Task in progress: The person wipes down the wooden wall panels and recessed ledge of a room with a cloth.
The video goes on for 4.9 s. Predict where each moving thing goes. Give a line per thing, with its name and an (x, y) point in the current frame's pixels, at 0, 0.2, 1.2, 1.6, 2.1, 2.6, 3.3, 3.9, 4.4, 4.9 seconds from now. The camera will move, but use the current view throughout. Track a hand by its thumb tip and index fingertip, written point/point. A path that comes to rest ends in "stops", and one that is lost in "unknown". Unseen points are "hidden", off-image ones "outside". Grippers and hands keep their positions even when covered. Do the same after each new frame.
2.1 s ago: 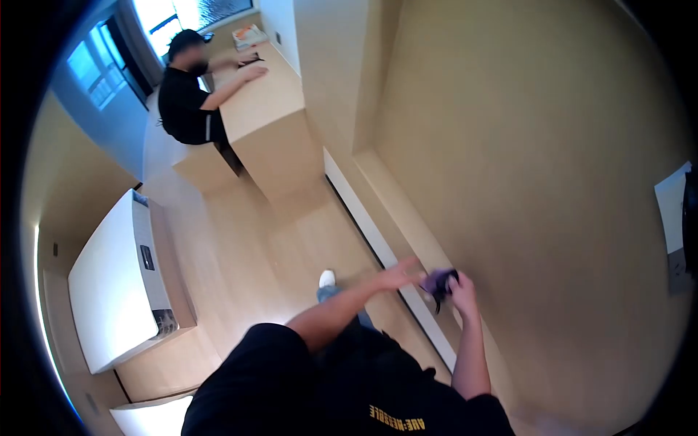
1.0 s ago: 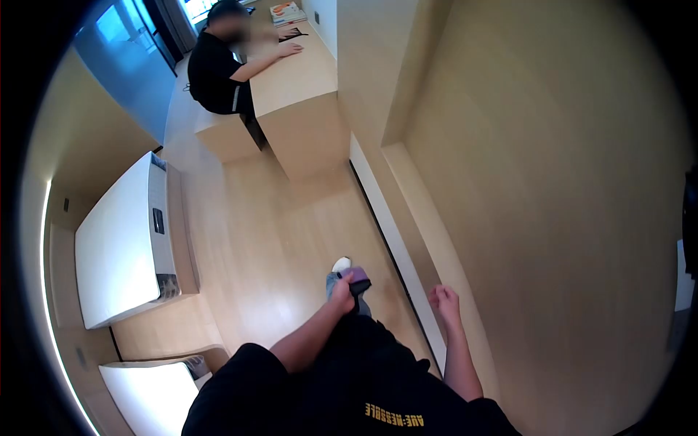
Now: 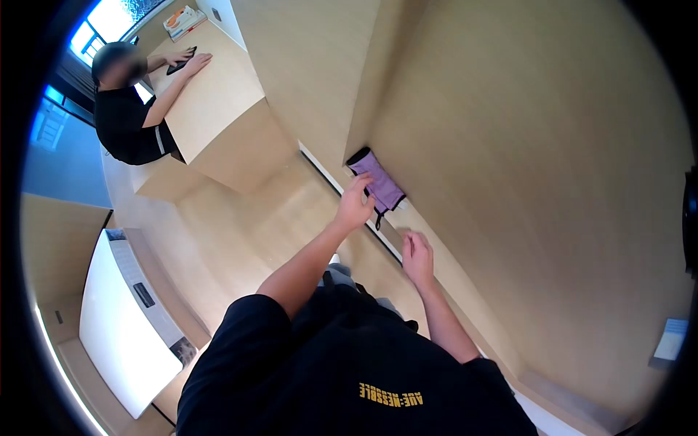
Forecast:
purple cloth with black trim: (376, 181) (374, 172) (409, 208) (474, 284) (493, 334) (518, 356) (518, 358) (524, 368) (506, 335) (511, 347)
left hand: (372, 196)/(371, 178) (351, 197)/(351, 181) (361, 170)/(349, 177) (360, 173)/(341, 171) (475, 294)/(463, 270) (473, 283)/(460, 256) unknown
right hand: (407, 239)/(406, 233) (374, 193)/(377, 173) (390, 218)/(396, 193) (459, 291)/(464, 272) (480, 336)/(487, 325) (512, 353)/(521, 347) (517, 349)/(524, 353) (523, 366)/(531, 365) (503, 337)/(506, 335) (510, 349)/(515, 345)

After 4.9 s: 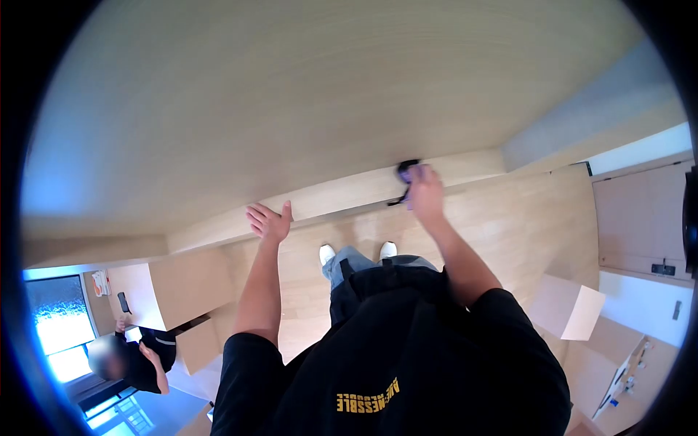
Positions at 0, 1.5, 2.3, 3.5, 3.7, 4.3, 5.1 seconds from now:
purple cloth with black trim: (412, 180) (493, 161) (481, 169) (423, 177) (377, 189) (208, 240) (258, 249)
right hand: (415, 181)/(414, 171) (487, 161)/(492, 160) (475, 166)/(480, 162) (424, 184)/(422, 166) (381, 193)/(371, 177) (207, 240)/(200, 231) (275, 236)/(258, 230)

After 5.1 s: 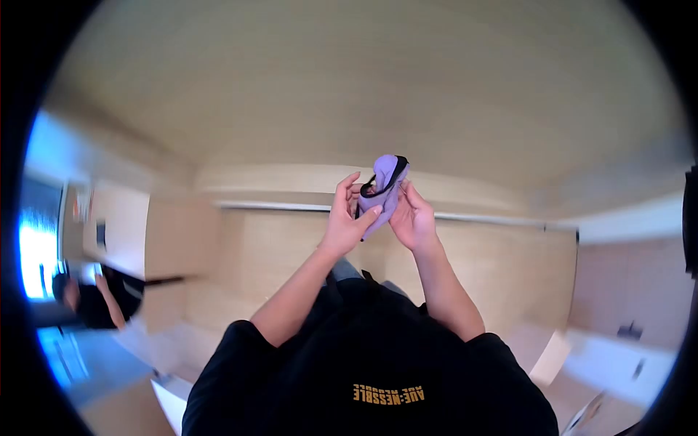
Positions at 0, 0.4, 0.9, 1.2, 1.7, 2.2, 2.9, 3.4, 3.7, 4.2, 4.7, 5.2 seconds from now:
purple cloth with black trim: (383, 191) (516, 277) (533, 274) (551, 265) (539, 211) (564, 225) (573, 221) (587, 217) (618, 211) (677, 183) (674, 189) (646, 188)
left hand: (377, 204)/(366, 178) (502, 283)/(507, 259) (534, 253)/(537, 265) (545, 239)/(550, 254) (541, 212)/(536, 206) (568, 235)/(559, 218) (576, 230)/(582, 221) (587, 225)/(595, 218) (616, 212)/(624, 205) (674, 195)/(676, 176) (670, 197)/(674, 183) (643, 194)/(647, 183)
right hand: (411, 182)/(387, 173) (530, 277)/(520, 255) (545, 275)/(545, 262) (561, 270)/(559, 271) (609, 251)/(608, 242) (641, 232)/(638, 218) (637, 221)/(635, 213) stops

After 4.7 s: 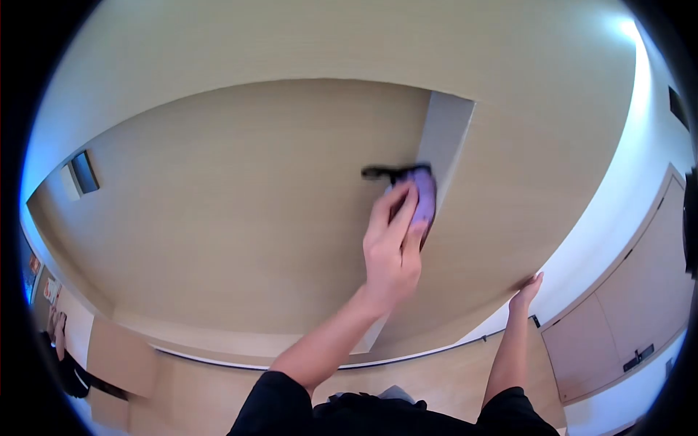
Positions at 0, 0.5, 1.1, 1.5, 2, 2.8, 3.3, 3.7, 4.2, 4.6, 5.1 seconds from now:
purple cloth with black trim: (418, 199) (399, 241) (398, 226) (362, 297) (355, 312) (368, 342) (354, 337) (357, 336) (269, 341) (283, 339) (354, 337)
left hand: (416, 218)/(414, 191) (397, 252)/(396, 234) (412, 260)/(398, 215) (387, 321)/(368, 291) (371, 321)/(357, 304) (374, 346)/(364, 332) (356, 358)/(351, 333) (362, 351)/(355, 332) (270, 353)/(267, 336) (301, 358)/(282, 333) (367, 365)/(357, 335)
right hand: (542, 274)/(528, 264) (542, 277)/(529, 267) (536, 271)/(527, 262) (531, 268)/(521, 259) (524, 263)/(513, 253) (531, 264)/(524, 255) (531, 271)/(525, 264) (531, 271)/(526, 264) (541, 273)/(531, 277) (534, 271)/(524, 268) (517, 266)/(514, 265)

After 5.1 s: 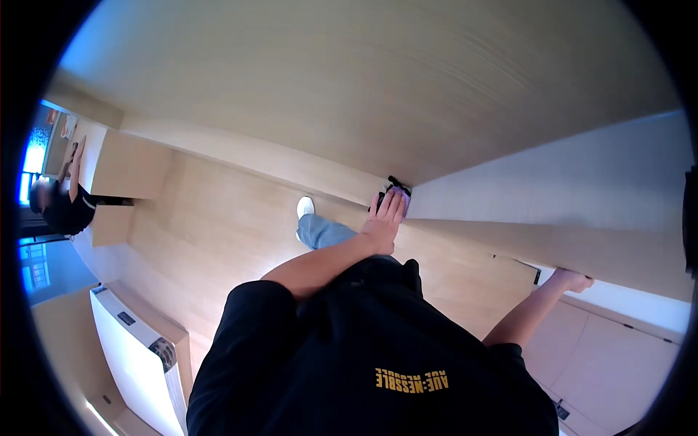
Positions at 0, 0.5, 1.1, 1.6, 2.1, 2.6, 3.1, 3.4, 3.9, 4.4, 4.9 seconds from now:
purple cloth with black trim: (395, 199) (394, 200) (392, 200) (354, 182) (211, 138) (244, 148) (387, 194) (372, 189) (336, 178) (353, 181) (269, 160)
left hand: (391, 240)/(400, 199) (392, 243)/(400, 200) (389, 233)/(396, 199) (354, 204)/(356, 179) (217, 146)/(208, 131) (257, 152)/(241, 140) (399, 216)/(394, 188) (377, 211)/(375, 185) (353, 193)/(340, 169) (355, 203)/(356, 172) (284, 185)/(267, 155)
right hand: (595, 264)/(592, 257) (590, 258)/(590, 254) (580, 260)/(578, 251) (593, 268)/(589, 258) (580, 261)/(583, 260) (593, 268)/(591, 264) (593, 272)/(590, 266) (591, 272)/(588, 265) (590, 264)/(587, 259) (590, 268)/(587, 263) (610, 271)/(608, 260)

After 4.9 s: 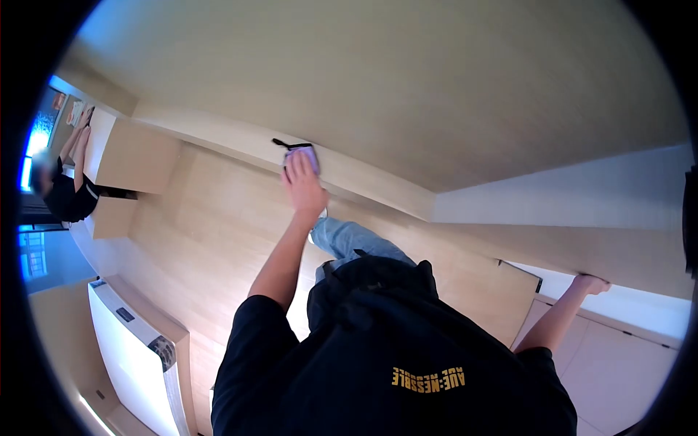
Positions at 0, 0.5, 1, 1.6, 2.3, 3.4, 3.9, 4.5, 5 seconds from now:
purple cloth with black trim: (302, 159) (352, 170) (230, 130) (241, 130) (218, 130) (209, 132) (138, 113) (138, 111) (218, 137)
left hand: (316, 184)/(302, 154) (355, 187)/(353, 163) (239, 138)/(228, 123) (246, 143)/(238, 124) (204, 142)/(200, 131) (169, 254)/(169, 255) (143, 239)/(145, 238) (139, 230)/(142, 228) (177, 276)/(181, 275)
right hand: (613, 272)/(611, 263) (609, 273)/(606, 263) (607, 267)/(604, 263) (379, 118)/(377, 123) (329, 187)/(334, 199) (204, 152)/(197, 131) (136, 125)/(132, 113) (136, 123)/(132, 111) (213, 155)/(211, 136)

